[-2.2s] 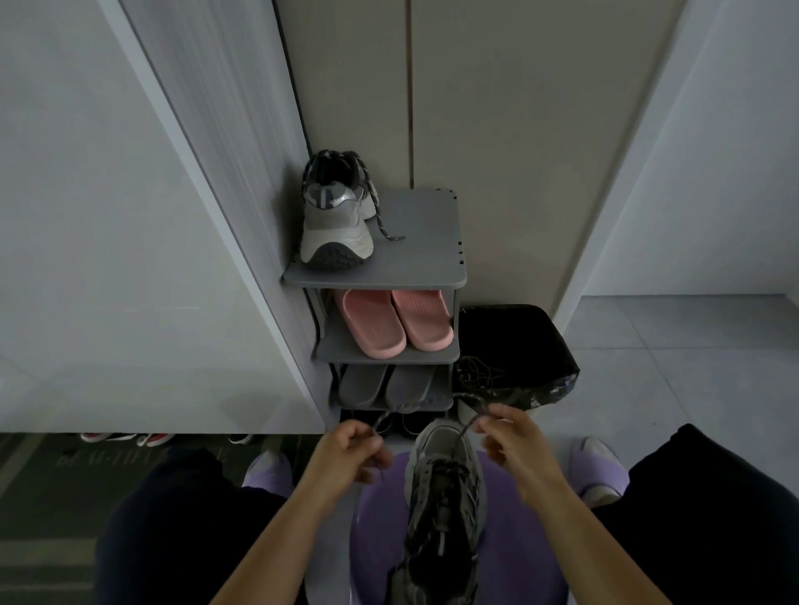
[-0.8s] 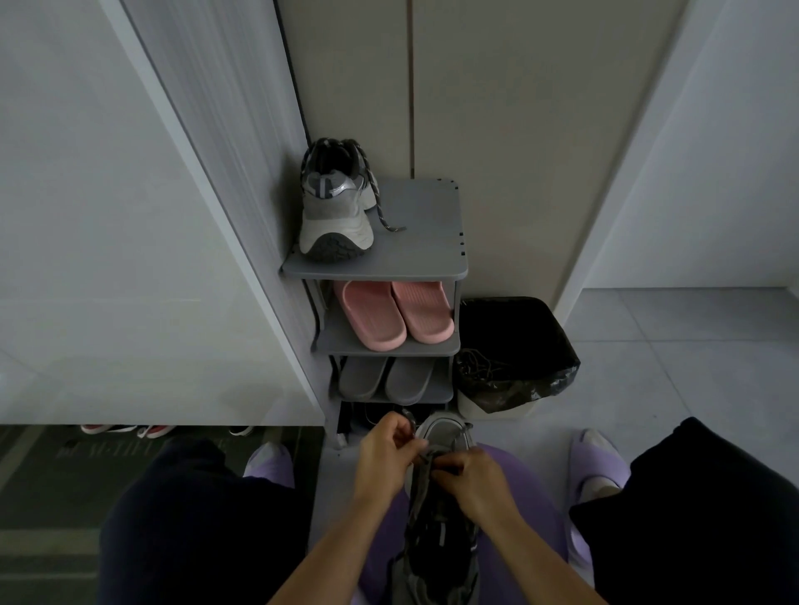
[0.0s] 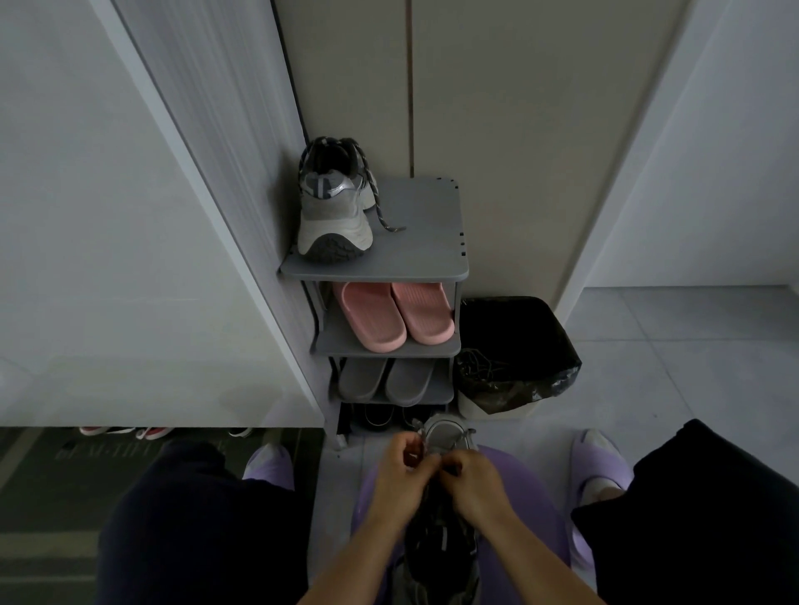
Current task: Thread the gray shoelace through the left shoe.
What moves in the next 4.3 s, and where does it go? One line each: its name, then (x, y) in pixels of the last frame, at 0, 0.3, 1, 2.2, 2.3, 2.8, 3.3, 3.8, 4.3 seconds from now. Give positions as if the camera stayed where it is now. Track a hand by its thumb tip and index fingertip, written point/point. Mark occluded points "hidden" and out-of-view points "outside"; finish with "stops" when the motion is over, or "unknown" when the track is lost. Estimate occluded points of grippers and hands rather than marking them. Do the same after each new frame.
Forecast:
gray sneaker: (441, 514) (442, 513) (443, 499) (455, 501) (447, 503) (438, 509) (445, 511) stops
gray patterned shoelace: (436, 458) (442, 463) (441, 454) (484, 453) (460, 466) (464, 471) (443, 473) (443, 471) (478, 458)
left hand: (436, 456)/(430, 443) (427, 468)/(428, 444) (425, 442)/(422, 436) (439, 475)/(414, 437) (430, 474)/(415, 440) (430, 473)/(409, 455) (416, 491)/(409, 500) (379, 483)/(371, 495) (484, 522)/(484, 533)
right hand: (434, 467)/(424, 473) (460, 453)/(456, 459) (448, 456)/(466, 458) (535, 460)/(532, 458) (492, 467)/(483, 444) (510, 482)/(516, 488) (473, 460)/(477, 476) (484, 448)/(500, 473) (534, 424)/(538, 430)

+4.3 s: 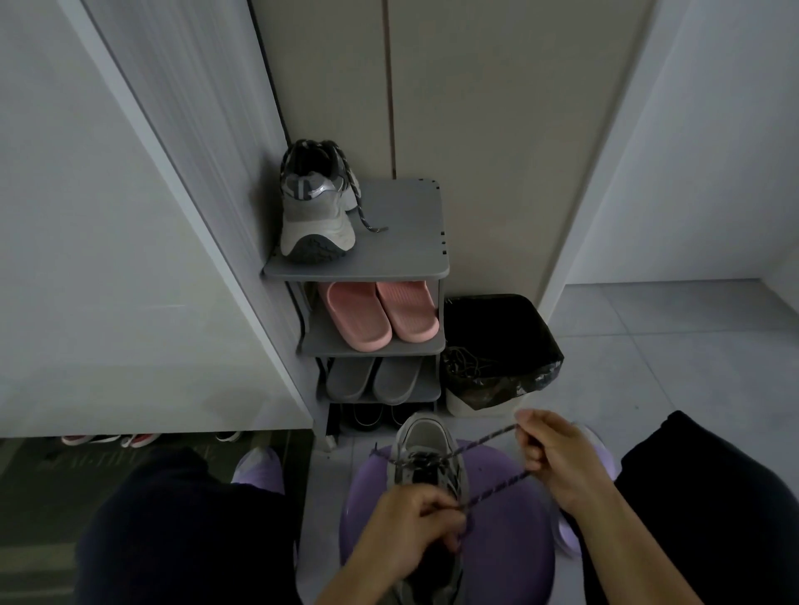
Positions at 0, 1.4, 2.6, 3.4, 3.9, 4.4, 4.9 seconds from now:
gray sneaker: (427, 480) (437, 512) (422, 510) (413, 501) (413, 501) (413, 501) (410, 514)
gray patterned shoelace: (462, 452) (431, 463) (388, 483) (407, 469) (399, 436) (417, 454) (410, 458)
left hand: (468, 512)/(468, 523) (432, 482)/(437, 468) (280, 458)/(284, 474) (374, 471)/(376, 471) (354, 470)/(358, 459) (373, 451)/(374, 460) (396, 462)/(392, 457)
right hand: (517, 417)/(519, 422) (445, 468)/(442, 465) (432, 488)/(453, 494) (383, 529)/(378, 520) (433, 405)/(430, 408) (442, 418)/(447, 413) (412, 479)/(403, 473)

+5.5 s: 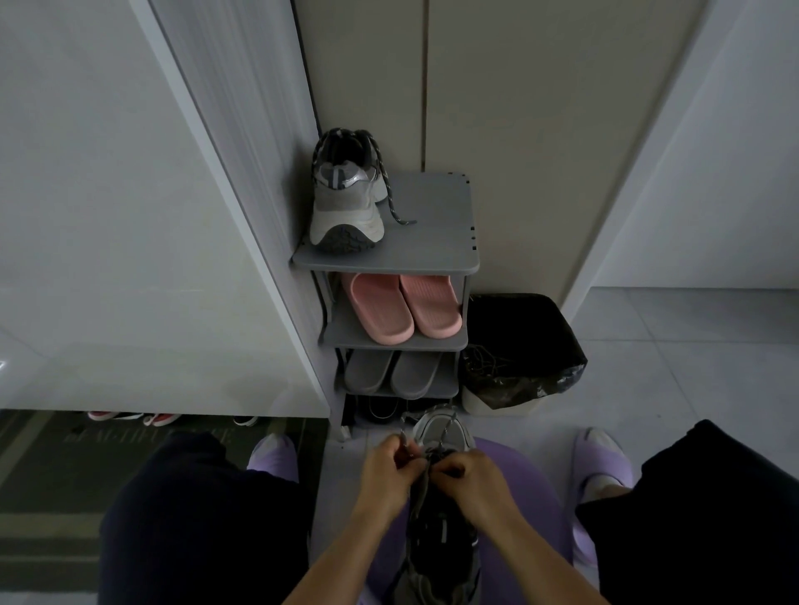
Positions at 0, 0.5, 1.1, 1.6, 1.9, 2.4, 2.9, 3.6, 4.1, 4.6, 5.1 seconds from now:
gray sneaker: (442, 511) (445, 510) (450, 510) (467, 501) (467, 501) (467, 501) (467, 501) (469, 522) (465, 518) (452, 510) (446, 512)
gray patterned shoelace: (432, 454) (475, 461) (455, 460) (455, 470) (450, 461) (464, 456) (469, 454) (469, 459) (466, 461) (452, 465) (422, 477)
left hand: (426, 458)/(424, 450) (422, 471)/(411, 448) (423, 471)/(417, 451) (438, 532)/(416, 483) (414, 449)/(408, 464) (533, 540)/(533, 517) (500, 521)/(508, 523) (453, 486)/(458, 469) (453, 484)/(457, 468) (416, 449)/(420, 455) (300, 420)/(298, 424)
right hand: (430, 473)/(424, 475) (596, 444)/(592, 449) (504, 444)/(504, 451) (478, 488)/(489, 491) (495, 455)/(493, 471) (514, 403)/(513, 414) (518, 428)/(521, 448) (483, 479)/(490, 484) (471, 488)/(470, 483) (454, 502)/(463, 487) (454, 496)/(462, 479)

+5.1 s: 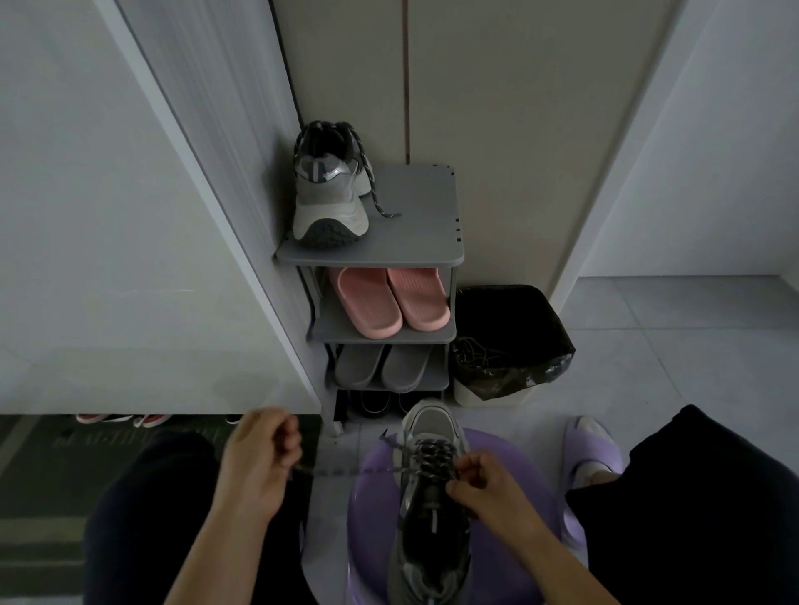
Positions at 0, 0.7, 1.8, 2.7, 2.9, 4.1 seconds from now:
gray patterned shoelace: (409, 468) (424, 456) (425, 444) (420, 448) (422, 447) (448, 453)
left hand: (287, 416)/(284, 420) (404, 460)/(414, 436) (371, 468)/(375, 464) (414, 457)/(414, 451) (422, 469)/(418, 445) (414, 482)/(411, 443)
right hand: (443, 486)/(450, 469) (414, 527)/(398, 512) (461, 413)/(466, 409) (416, 471)/(411, 471) (424, 471)/(424, 475) (512, 452)/(512, 457)

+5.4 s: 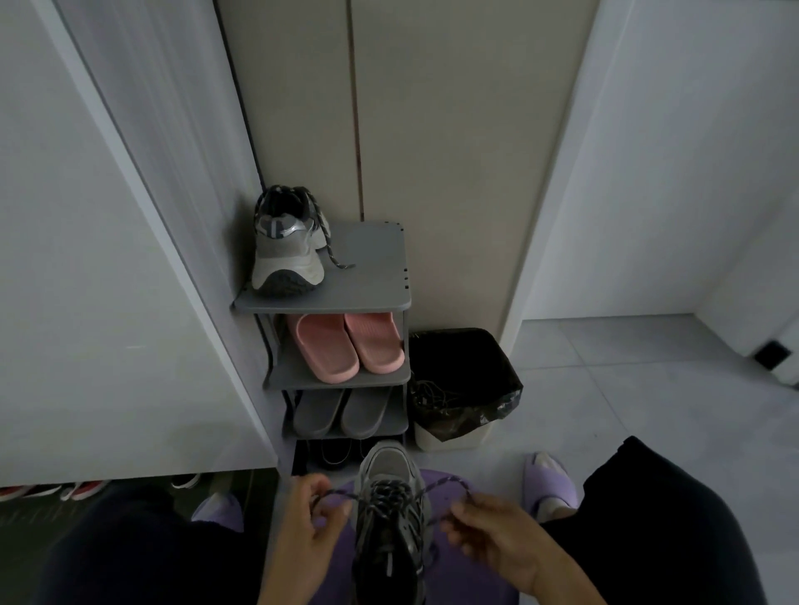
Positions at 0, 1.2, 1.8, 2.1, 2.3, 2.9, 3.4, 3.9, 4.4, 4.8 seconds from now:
gray sneaker: (391, 524) (404, 563) (398, 565) (393, 557) (392, 557) (390, 554) (390, 554) (390, 554) (389, 563) (387, 565)
gray patterned shoelace: (395, 495) (404, 490) (407, 492) (367, 510) (380, 512) (371, 512) (376, 507) (374, 497) (372, 500) (379, 501)
left hand: (349, 507)/(342, 491) (400, 529)/(401, 511) (396, 529)/(399, 537) (243, 469)/(248, 480) (284, 502)/(287, 513) (349, 521)/(351, 530) (367, 499)/(376, 485) (358, 531)/(364, 528) (349, 516)/(345, 511) (364, 516)/(356, 515)
right hand: (447, 507)/(448, 516) (420, 509)/(421, 530) (401, 541)/(405, 520) (403, 537)/(415, 507) (404, 539)/(410, 512) (377, 567)/(380, 541) (386, 492)/(381, 502) (378, 467)/(378, 476) (385, 522)/(382, 526) (377, 527)/(372, 513)

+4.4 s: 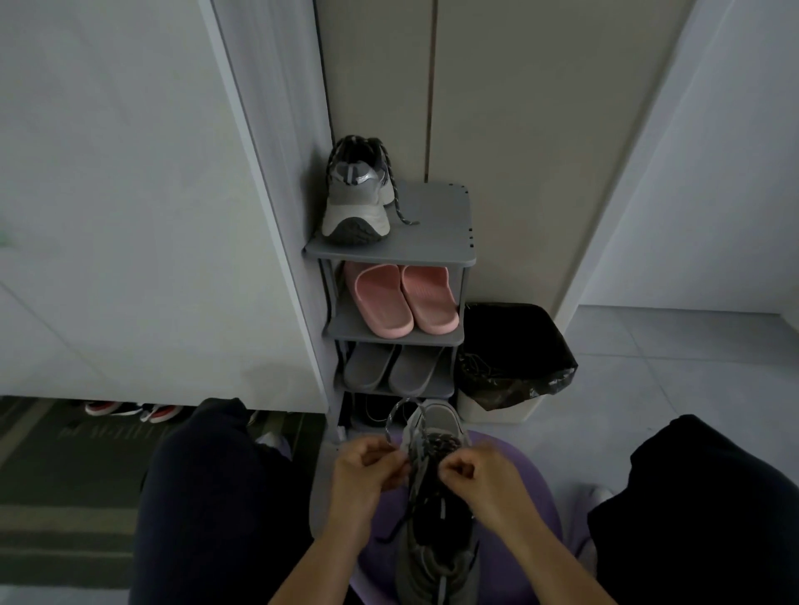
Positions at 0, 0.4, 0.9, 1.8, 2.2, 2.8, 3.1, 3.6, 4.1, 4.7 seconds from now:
gray sneaker: (437, 504) (434, 505) (434, 506) (436, 505) (438, 504) (441, 492) stops
gray patterned shoelace: (423, 444) (430, 446) (429, 447) (461, 454) (450, 464) (442, 459) stops
left hand: (401, 456)/(398, 450) (415, 458)/(408, 454) (422, 459)/(418, 464) (427, 466)/(416, 459) (421, 458)/(420, 455) (427, 436)/(429, 437) (428, 437)/(428, 437) (416, 437)/(418, 439) (417, 437)/(416, 444) (421, 433)/(423, 441)
right hand: (435, 466)/(433, 469) (427, 470)/(422, 458) (425, 478)/(418, 475) (568, 418)/(567, 421) (508, 463)/(519, 467) (457, 443)/(458, 442) (454, 443)/(457, 440) (461, 446)/(467, 453) (453, 446)/(453, 454) (449, 440)/(448, 447)

